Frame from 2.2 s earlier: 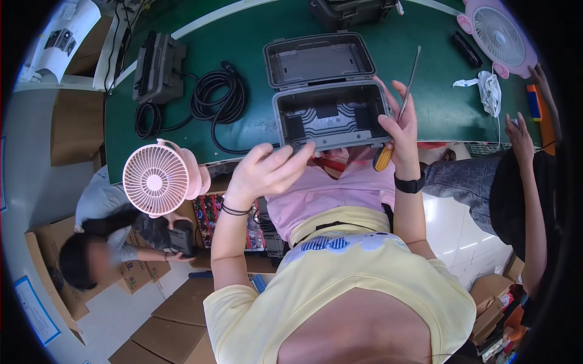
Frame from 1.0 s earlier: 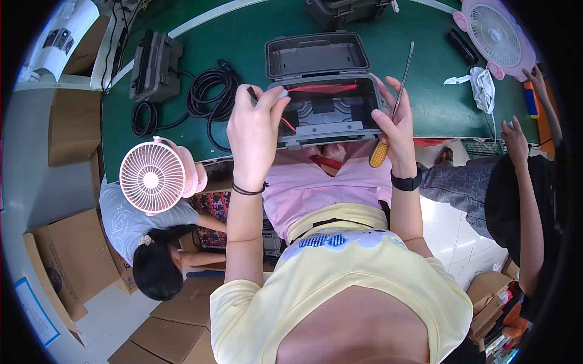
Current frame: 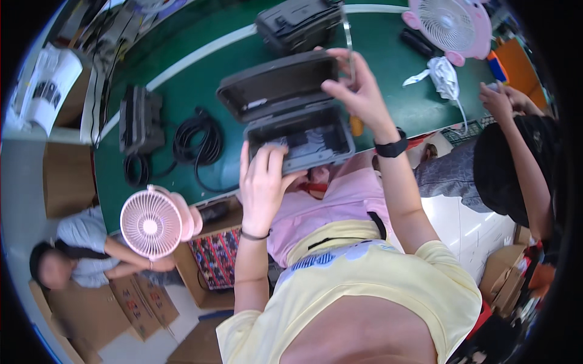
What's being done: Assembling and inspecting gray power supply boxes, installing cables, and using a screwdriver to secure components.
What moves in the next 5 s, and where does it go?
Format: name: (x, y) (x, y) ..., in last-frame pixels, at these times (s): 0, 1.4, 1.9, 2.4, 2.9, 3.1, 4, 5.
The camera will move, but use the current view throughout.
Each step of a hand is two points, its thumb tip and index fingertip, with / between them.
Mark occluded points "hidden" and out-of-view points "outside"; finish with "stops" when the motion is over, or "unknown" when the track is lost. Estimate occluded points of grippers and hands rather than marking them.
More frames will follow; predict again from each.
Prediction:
gray power supply box: (291, 123) (274, 134) (273, 130) (276, 122) (275, 119) (282, 117) (284, 119) (288, 119)
orange-handled screwdriver: (352, 82) (350, 125) (334, 119) (333, 112) (350, 129) (360, 126) (357, 114) (345, 100)
left hand: (300, 170)/(282, 152) (274, 164)/(225, 163) (265, 158)/(237, 149) (271, 157)/(247, 158) (272, 152)/(248, 156) (277, 151)/(253, 154) (283, 156)/(257, 158) (152, 246)/(145, 259)
right hand: (327, 83)/(329, 53) (326, 144)/(324, 119) (309, 151)/(318, 107) (315, 141)/(326, 97) (320, 134)/(331, 109) (329, 131)/(336, 110) (329, 107)/(329, 98) (331, 107)/(325, 75)

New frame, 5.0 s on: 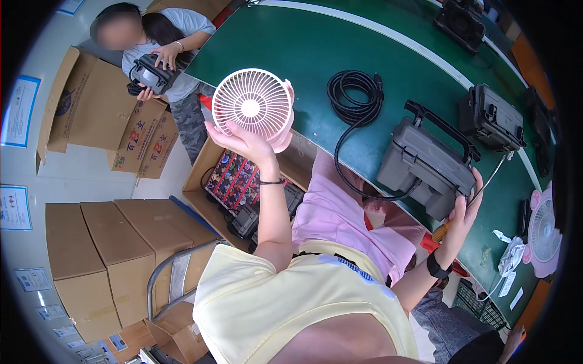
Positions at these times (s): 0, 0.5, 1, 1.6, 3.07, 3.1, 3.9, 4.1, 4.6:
small pink clip fan: (254, 109) (252, 110) (251, 111) (217, 93) (225, 92) (226, 92) (239, 98) stops
left hand: (228, 122)/(206, 123) (227, 148)/(228, 143) (249, 134)/(252, 126) (217, 112)/(224, 104) (225, 107)/(202, 112) (229, 106)/(204, 113) (303, 127)/(290, 113) (351, 139)/(353, 113) (403, 140)/(400, 130)
right hand: (460, 194)/(475, 171) (460, 194)/(474, 172) (462, 194)/(477, 171) (462, 194)/(476, 171) (457, 197)/(471, 170) (457, 197)/(472, 170) (447, 195)/(467, 170) (448, 194)/(467, 169) (455, 182)/(471, 160)

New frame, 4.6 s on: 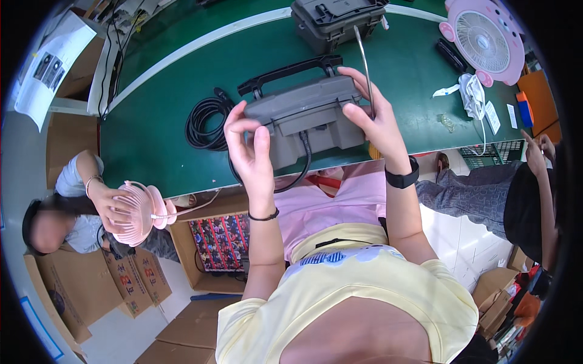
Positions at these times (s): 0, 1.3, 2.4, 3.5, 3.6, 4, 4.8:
gray power supply box: (303, 118) (307, 103) (296, 99) stops
orange-handled screwdriver: (372, 105) (367, 89) (344, 147) (345, 156) (351, 153) (338, 157) (340, 153)
left hand: (263, 127)/(255, 121) (306, 96)/(296, 63) (265, 99)/(259, 86) (268, 107)/(263, 96) stops
right hand: (343, 108)/(343, 71) (342, 84)/(344, 61) (361, 171)/(355, 148) (360, 176)/(348, 157) (367, 175)/(358, 153) (356, 180)/(349, 158) (359, 175)/(349, 156)

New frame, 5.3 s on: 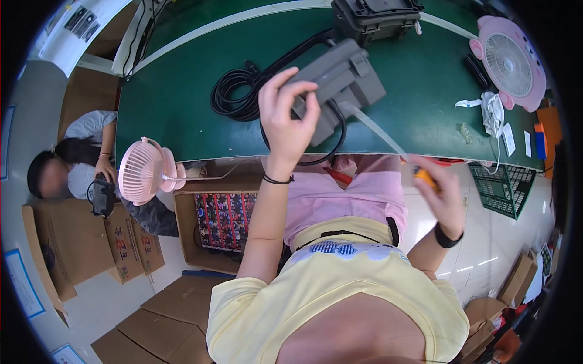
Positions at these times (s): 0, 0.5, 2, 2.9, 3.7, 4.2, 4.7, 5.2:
gray power supply box: (333, 86) (344, 84) (179, 67) stops
orange-handled screwdriver: (403, 155) (424, 69) (364, 77) (352, 83) stops
coiled black cable: (238, 94) (238, 94) (157, 111) stops
left hand: (308, 95)/(310, 87) (268, 98)/(264, 86) (197, 80)/(150, 94) unknown
right hand: (415, 177)/(413, 149) (408, 82)/(414, 72) (368, 98)/(370, 76) (361, 107)/(361, 82) unknown

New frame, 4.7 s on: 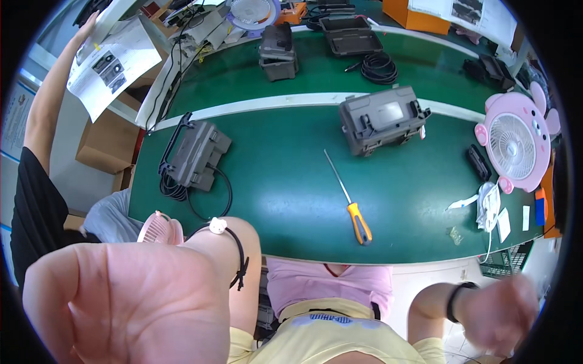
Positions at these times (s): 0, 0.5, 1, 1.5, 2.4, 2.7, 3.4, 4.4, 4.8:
gray power supply box: (278, 52) (278, 52) (269, 49) (267, 98) (302, 175) (304, 204) (306, 199) stops
orange-handled screwdriver: (350, 201) (351, 197) (349, 194) (356, 192) (363, 198) (378, 203) stops
coiled black cable: hidden hidden hidden hidden hidden (300, 223) (224, 203) (229, 200) (229, 200)
left hand: (134, 318)/(63, 286) (252, 56)/(214, 41) (284, 66)/(248, 52) (280, 124)/(234, 99) (278, 180)/(275, 151) (287, 174)/(259, 144) (226, 212)/(208, 214) (279, 261)/(290, 259) (275, 235)/(288, 221)

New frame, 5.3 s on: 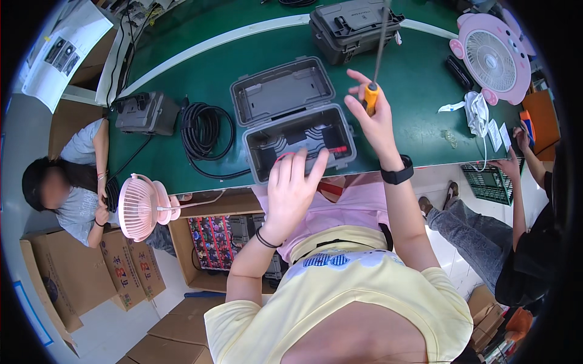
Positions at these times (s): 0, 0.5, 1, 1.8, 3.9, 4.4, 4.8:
gray power supply box: (291, 123) (296, 128) (296, 122) (295, 116) (297, 127) (296, 143) (291, 146)
orange-handled screwdriver: (375, 77) (381, 66) (380, 68) (366, 58) (347, 53) (374, 78) (372, 80)
left hand: (309, 173)/(322, 151) (315, 184)/(306, 163) (291, 173)/(280, 153) (293, 155)/(257, 129) (303, 191)/(304, 159) (280, 194)/(294, 173) (277, 193)/(267, 159)
right hand: (348, 96)/(357, 92) (344, 95)/(361, 85) (344, 97)/(360, 87) (342, 69)/(351, 75) (329, 68)/(332, 69) (347, 102)/(362, 101) (345, 104)/(360, 102)

